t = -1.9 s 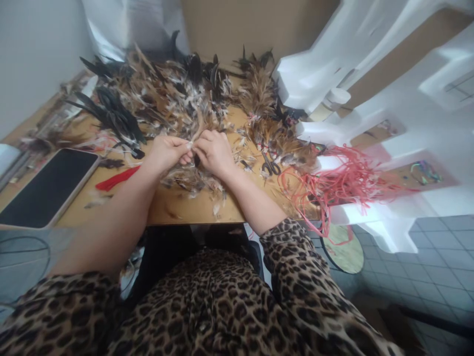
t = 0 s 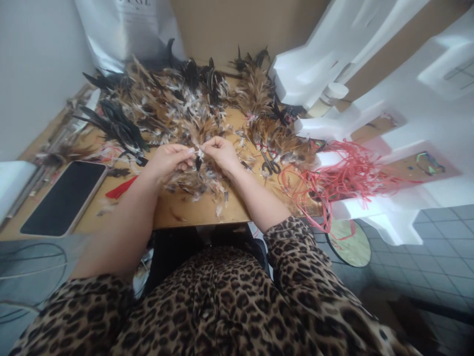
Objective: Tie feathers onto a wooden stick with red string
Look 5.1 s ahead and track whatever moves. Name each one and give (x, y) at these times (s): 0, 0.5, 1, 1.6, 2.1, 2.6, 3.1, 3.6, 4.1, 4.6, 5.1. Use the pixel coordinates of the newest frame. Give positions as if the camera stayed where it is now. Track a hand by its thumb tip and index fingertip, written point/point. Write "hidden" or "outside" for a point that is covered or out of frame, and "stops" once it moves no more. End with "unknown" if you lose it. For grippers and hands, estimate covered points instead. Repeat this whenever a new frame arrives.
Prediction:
left hand: (196, 151)/(195, 156) (196, 149)/(197, 149) (199, 152)/(198, 154) (199, 158)/(198, 155) (200, 160)/(198, 158) (196, 157)/(194, 155) (195, 157)/(192, 155) (200, 162)/(197, 156) (195, 160)/(198, 154) stops
right hand: (200, 147)/(205, 148) (197, 150)/(201, 151) (199, 153)/(201, 153) (201, 154)/(202, 159) (199, 149)/(198, 152) (200, 157)/(198, 152) (198, 158)/(199, 160) (201, 156)/(195, 156) (201, 158)/(199, 160) stops

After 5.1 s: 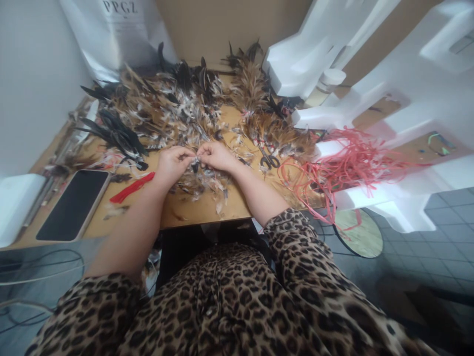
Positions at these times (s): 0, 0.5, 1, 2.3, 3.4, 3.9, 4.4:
bunch of brown feathers: (197, 143) (201, 145) (200, 140) (195, 136) (190, 134) stops
left hand: (193, 158)/(195, 157) (190, 157)/(190, 157) (192, 152)/(188, 153) (196, 155)/(191, 152) (189, 150)/(186, 150) stops
right hand: (200, 159)/(198, 159) (206, 152)/(205, 152) (205, 147)/(203, 148) (196, 148)/(199, 150) (191, 147)/(197, 150) stops

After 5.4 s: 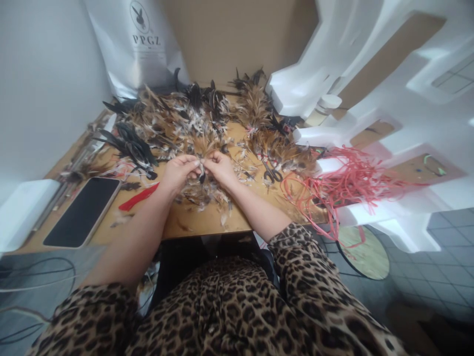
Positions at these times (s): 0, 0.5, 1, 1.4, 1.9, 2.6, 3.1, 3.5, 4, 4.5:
bunch of brown feathers: (203, 147) (204, 148) (201, 147) (204, 147) (200, 146) (197, 151) (271, 141) (271, 149) (266, 152) (259, 153)
left hand: (201, 163)/(198, 162) (199, 161)/(195, 159) (202, 166)/(201, 166) (202, 162)/(200, 161) (199, 161)/(195, 163) (201, 162)/(193, 166) (191, 156)/(191, 154) (188, 155)/(187, 154) (180, 152)/(182, 152) (180, 152)/(181, 152)
right hand: (198, 159)/(207, 162) (200, 158)/(205, 162) (199, 158)/(207, 164) (200, 157)/(210, 163) (197, 163)/(203, 165) (199, 167)/(200, 168) (266, 148)/(266, 152) (273, 158)/(269, 163) (271, 143)/(275, 136) (259, 156)/(257, 158)

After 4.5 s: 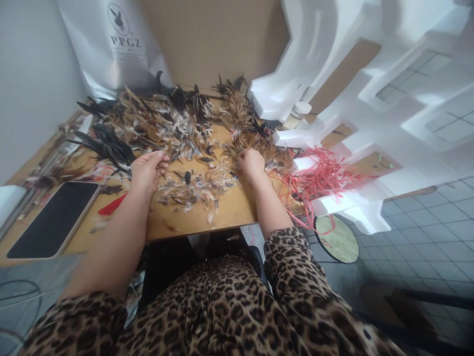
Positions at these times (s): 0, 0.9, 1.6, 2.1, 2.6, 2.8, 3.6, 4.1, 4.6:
small grey-brown feather: hidden hidden hidden hidden hidden hidden (198, 142) (190, 149) (184, 149)
left hand: (164, 154)/(166, 154) (166, 155)/(166, 155) (167, 155)/(168, 156) (167, 156)/(168, 156) (168, 156)/(169, 156) (168, 156)/(168, 156) (172, 155)/(172, 156) (184, 154)/(183, 154) (186, 150)/(183, 153)
right hand: (242, 157)/(241, 159) (242, 152)/(240, 153) (252, 157)/(248, 161) (252, 149)/(249, 148) (235, 142)/(233, 139) (211, 147)/(210, 148) (201, 152)/(200, 155) (196, 147)/(199, 147) (185, 151)/(189, 151)

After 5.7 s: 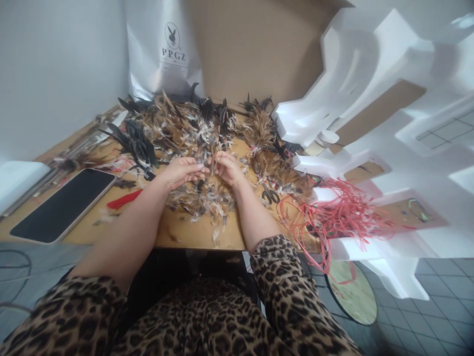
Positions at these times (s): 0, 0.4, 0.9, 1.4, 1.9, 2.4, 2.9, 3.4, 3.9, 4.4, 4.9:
small grey-brown feather: (212, 163) (209, 161) (207, 163) (199, 161) stops
left hand: (204, 168)/(200, 169) (206, 169)/(204, 165) (206, 169)/(203, 170) (199, 160)/(196, 160) (198, 159)/(197, 161) (203, 162)/(202, 163) (202, 161)/(201, 162) (204, 163)/(202, 165) stops
right hand: (215, 159)/(216, 158) (214, 153)/(218, 155) (210, 153)/(213, 153) (197, 165)/(201, 166) (209, 155)/(211, 156) (203, 158)/(204, 160) stops

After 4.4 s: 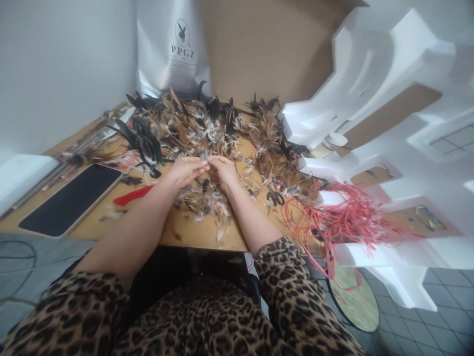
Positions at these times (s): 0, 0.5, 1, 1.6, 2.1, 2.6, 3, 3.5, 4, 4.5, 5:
small grey-brown feather: (205, 155) (206, 156) (206, 157) (207, 156) (205, 152) (201, 152) (198, 148) (199, 152) (199, 151) (205, 147) (205, 154)
small black feather: (205, 185) (205, 185) (205, 185) (205, 185) (205, 185) (206, 180) (214, 161) (212, 155) (214, 151) hidden hidden
left hand: (208, 163)/(208, 161) (209, 164)/(207, 164) (208, 164)/(210, 163) (210, 166)/(210, 165) (207, 160)/(207, 160) (203, 156)/(203, 157) (201, 154)/(200, 153) (198, 156)/(197, 153) (202, 158)/(200, 156) (209, 159)/(206, 160) (207, 162)/(207, 161)
right hand: (208, 157)/(208, 158) (208, 156)/(209, 158) (207, 157)/(209, 159) (206, 157)/(210, 158) (208, 159)/(208, 158) (213, 176)/(212, 179) (214, 161)/(220, 164) (221, 157)/(219, 157) (223, 152)/(221, 150) (209, 152)/(211, 158) (206, 156)/(210, 158)

